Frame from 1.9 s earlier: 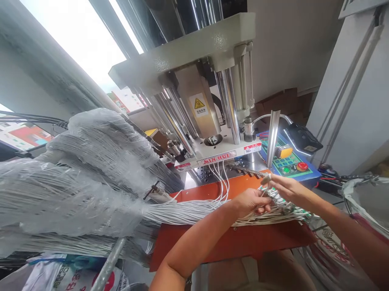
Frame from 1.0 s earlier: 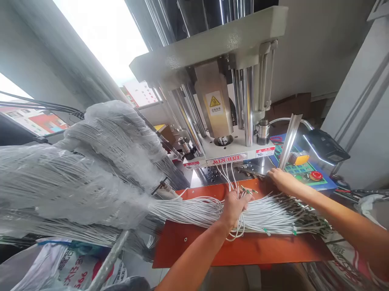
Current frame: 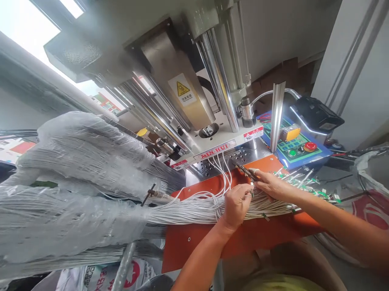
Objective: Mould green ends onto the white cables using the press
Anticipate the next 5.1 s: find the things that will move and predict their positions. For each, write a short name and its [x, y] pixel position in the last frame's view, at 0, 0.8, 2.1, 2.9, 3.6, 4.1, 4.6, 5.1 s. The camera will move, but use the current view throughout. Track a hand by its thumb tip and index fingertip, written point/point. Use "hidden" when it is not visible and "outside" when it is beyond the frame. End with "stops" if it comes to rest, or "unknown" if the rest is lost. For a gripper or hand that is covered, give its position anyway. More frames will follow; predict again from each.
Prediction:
bunch of white cables with green ends: [242, 204] [238, 214] [237, 214] [238, 214] [239, 213] [238, 210] stops
left hand: [248, 194]/[256, 188] [248, 193]/[255, 188] [251, 188]/[252, 182] [246, 184]/[245, 185] [245, 184]/[247, 183] [245, 181]/[244, 177] [233, 174]/[233, 172] [242, 180]/[242, 180]

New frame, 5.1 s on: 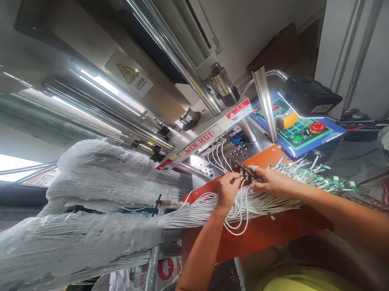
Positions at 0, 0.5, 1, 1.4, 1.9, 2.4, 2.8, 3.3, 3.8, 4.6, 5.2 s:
left hand: [243, 178]/[243, 178] [242, 177]/[244, 177] [241, 177]/[242, 177] [242, 177]/[241, 174] [230, 169]/[228, 168] [233, 173]/[238, 171] stops

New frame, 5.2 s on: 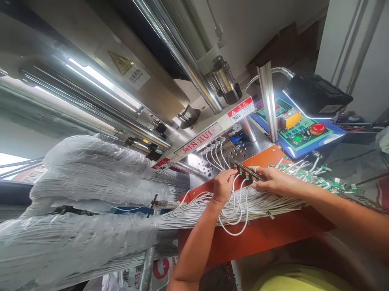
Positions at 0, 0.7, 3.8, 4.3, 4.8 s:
dark metal fixture bar: [250, 172] [251, 174] [219, 241] stops
bunch of white cables with green ends: [239, 206] [239, 207] [245, 196] stops
bunch of white cables with moulded ends: [218, 157] [218, 157] hidden [170, 188] [170, 212]

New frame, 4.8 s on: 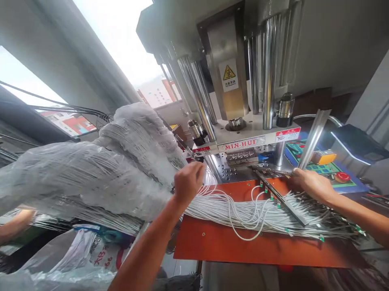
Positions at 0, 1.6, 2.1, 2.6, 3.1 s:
dark metal fixture bar: [280, 198] [240, 152] [240, 150] [236, 151] [233, 152]
dark metal fixture bar: [278, 172] [266, 168] stops
bunch of white cables with green ends: [255, 212] [252, 181] [248, 178] stops
left hand: [203, 165]/[202, 168] [235, 160]/[233, 154] [230, 153]/[227, 150] [228, 153]/[231, 152] [232, 160]/[234, 156]
right hand: [295, 177]/[294, 177] [252, 159]/[248, 157] unknown

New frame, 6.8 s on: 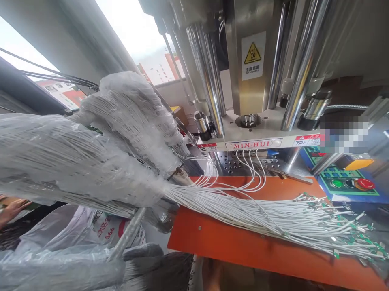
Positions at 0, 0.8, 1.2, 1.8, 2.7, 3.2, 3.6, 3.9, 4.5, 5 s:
bunch of white cables with green ends: hidden hidden hidden hidden hidden [264, 227] [267, 223] [269, 228] [278, 247] [256, 241]

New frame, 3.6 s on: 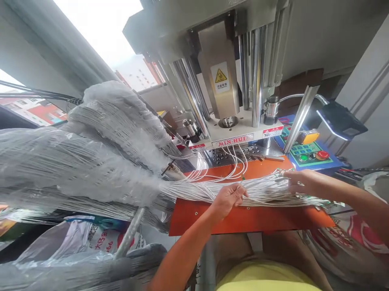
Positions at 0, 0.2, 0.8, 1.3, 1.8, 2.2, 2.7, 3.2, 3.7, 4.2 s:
dark metal fixture bar: [267, 158] [267, 158] [267, 158] [267, 158] [267, 158] [260, 152] [265, 167] [267, 168] [267, 171] [267, 172]
bunch of white cables with green ends: [244, 191] [246, 194] [254, 207] [239, 208] [234, 211] [231, 202] [236, 201] [258, 188] [262, 188] [257, 186]
left hand: [245, 188]/[248, 199] [249, 188]/[252, 200] [262, 186]/[266, 195] [255, 181]/[255, 184] [254, 179]/[252, 181] [250, 168]/[250, 171] [259, 172]/[257, 175] [269, 184]/[270, 184] [270, 187]/[274, 186] [269, 185]/[270, 184]

